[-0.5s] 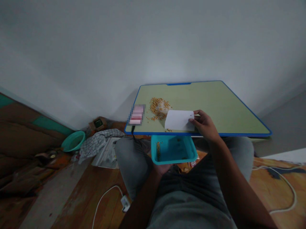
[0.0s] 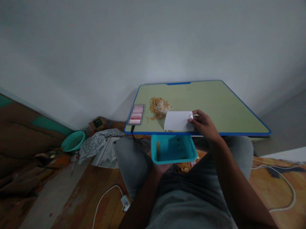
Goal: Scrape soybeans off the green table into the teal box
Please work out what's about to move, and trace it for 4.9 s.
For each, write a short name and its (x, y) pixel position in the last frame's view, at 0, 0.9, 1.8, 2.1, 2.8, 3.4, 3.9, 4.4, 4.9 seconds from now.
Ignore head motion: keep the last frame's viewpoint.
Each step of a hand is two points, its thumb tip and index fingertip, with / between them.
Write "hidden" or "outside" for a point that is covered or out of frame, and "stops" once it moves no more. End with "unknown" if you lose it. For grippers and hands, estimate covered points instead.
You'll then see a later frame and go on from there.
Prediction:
white plastic scraper: (179, 121) (182, 116) (183, 114) (184, 114) (181, 115) (180, 118) (179, 122) stops
right hand: (186, 121)/(191, 116) (190, 116)/(194, 113) (191, 115)/(195, 113) (192, 114)/(197, 112) (188, 116)/(193, 113) (188, 118)/(193, 115) (187, 122)/(192, 117) stops

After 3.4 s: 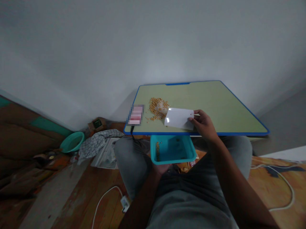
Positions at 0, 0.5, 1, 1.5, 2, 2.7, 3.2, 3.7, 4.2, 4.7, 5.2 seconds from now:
white plastic scraper: (179, 118) (178, 122) (179, 123) (179, 123) (179, 122) (179, 122) (179, 122) (181, 102) (179, 94) (177, 98) (179, 102)
left hand: (158, 144)/(173, 142) (157, 144)/(172, 144) (159, 143)/(174, 144) (159, 143)/(173, 144) (158, 143)/(173, 143) (157, 143)/(173, 142) (158, 143)/(173, 143) (158, 147)/(171, 146) (159, 149)/(169, 146) (159, 149)/(169, 148) (158, 147)/(170, 145)
right hand: (187, 118)/(192, 115) (186, 122)/(191, 117) (186, 122)/(191, 117) (187, 121)/(191, 117) (187, 121)/(191, 117) (187, 121)/(191, 117) (186, 121)/(190, 117) (187, 105)/(190, 101) (184, 97)/(189, 95) (183, 99)/(187, 97) (187, 104)/(191, 103)

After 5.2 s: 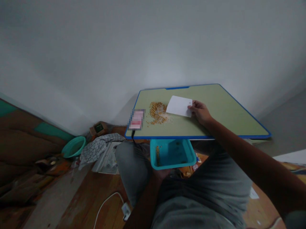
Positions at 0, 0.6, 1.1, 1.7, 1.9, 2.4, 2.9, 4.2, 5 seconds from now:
white plastic scraper: (179, 106) (179, 109) (179, 110) (179, 110) (180, 111) (182, 115) stops
right hand: (186, 108)/(190, 106) (186, 109)/(189, 107) (186, 110)/(189, 107) (186, 110)/(189, 108) (187, 111)/(190, 109) (191, 114)/(193, 113) (189, 115)/(192, 113) stops

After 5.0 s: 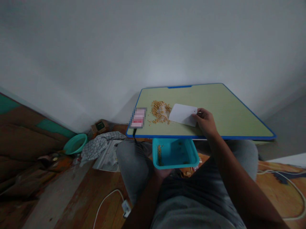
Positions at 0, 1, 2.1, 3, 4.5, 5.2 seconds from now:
white plastic scraper: (183, 114) (181, 117) (179, 122) (182, 117) (181, 118) (179, 117)
right hand: (191, 115)/(194, 113) (188, 117)/(191, 115) (185, 121)/(188, 119) (191, 119)/(195, 117) (189, 119)/(191, 117) (188, 117)/(189, 116)

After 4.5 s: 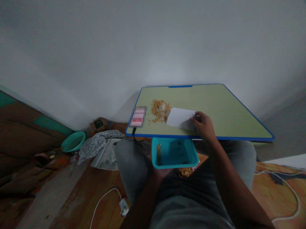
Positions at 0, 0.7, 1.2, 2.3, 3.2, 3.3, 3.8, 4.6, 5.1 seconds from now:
white plastic scraper: (181, 118) (179, 117) (183, 116) (183, 117) (185, 115) (186, 113) (184, 116) (183, 116) (182, 115)
teal plastic box: (175, 153) (174, 153) (175, 153) (169, 151) (169, 151) (170, 151) stops
left hand: (160, 149)/(171, 145) (162, 149)/(175, 147) (158, 149)/(173, 146) (153, 148)/(166, 143) (153, 148)/(167, 144) (153, 149)/(167, 144) (154, 149)/(168, 144) stops
right hand: (189, 119)/(191, 117) (188, 117)/(189, 116) (192, 116)/(193, 114) (190, 118)/(193, 115) (193, 116)/(196, 114) (194, 115)/(197, 114) (191, 117)/(195, 115) stops

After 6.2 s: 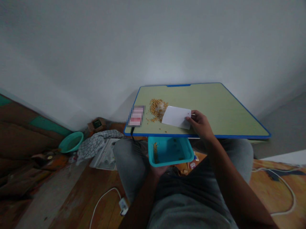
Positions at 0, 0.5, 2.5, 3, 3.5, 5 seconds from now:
white plastic scraper: (176, 117) (175, 124) (155, 110) (156, 114) (157, 115) (183, 125)
teal plastic box: (170, 151) (170, 151) (159, 148) (159, 148) (159, 148) (163, 149)
pile of soybeans: (158, 109) (159, 109) (157, 110) (157, 103) (158, 103) (160, 109)
left hand: (154, 146)/(169, 144) (154, 145)/(169, 142) (144, 145)/(158, 141) (146, 144)/(157, 137) (145, 142)/(157, 136) (149, 143)/(163, 139)
right hand: (185, 117)/(187, 116) (183, 122)/(184, 121) (162, 110)/(162, 107) (164, 113)/(163, 110) (165, 114)/(166, 113) (191, 126)/(194, 125)

